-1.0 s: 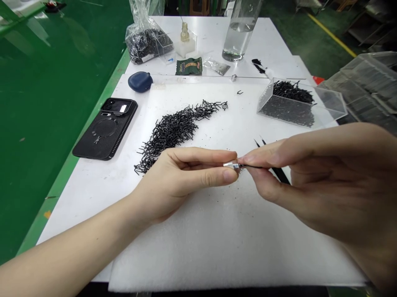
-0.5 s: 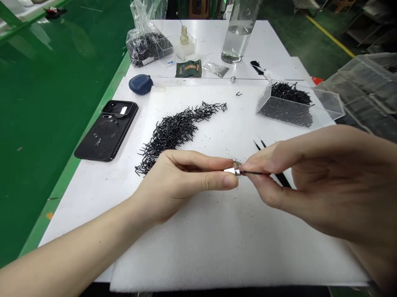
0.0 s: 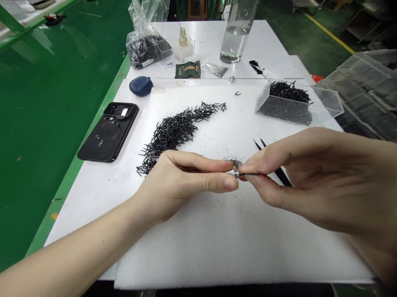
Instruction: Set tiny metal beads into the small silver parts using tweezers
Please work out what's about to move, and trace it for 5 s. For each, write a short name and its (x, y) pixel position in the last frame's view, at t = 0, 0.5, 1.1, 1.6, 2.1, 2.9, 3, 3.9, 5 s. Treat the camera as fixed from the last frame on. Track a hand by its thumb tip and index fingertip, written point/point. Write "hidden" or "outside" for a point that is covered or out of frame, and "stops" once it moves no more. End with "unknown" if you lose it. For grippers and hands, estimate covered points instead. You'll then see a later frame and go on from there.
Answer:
small silver metal block: (234, 174) (235, 174) (233, 171) (233, 170) (231, 162) (235, 204) stops
thin curved black part: (249, 174) (249, 175) (249, 172) (249, 172) (264, 148) (266, 148) (266, 148) (263, 150) (330, 71)
left hand: (243, 186)/(234, 168) (245, 186)/(236, 171) (243, 182)/(236, 166) (241, 182)/(235, 166) (241, 172)/(241, 156) (246, 212)/(259, 194) (241, 206)/(265, 173) (221, 188)/(269, 164) (223, 193)/(252, 183)
right hand: (250, 175)/(262, 176) (248, 178)/(263, 181) (249, 174)/(264, 175) (248, 175)/(268, 175) (261, 151)/(296, 143) (262, 151)/(294, 142) (263, 150)/(293, 142) (258, 156)/(294, 150) (328, 76)/(333, 74)

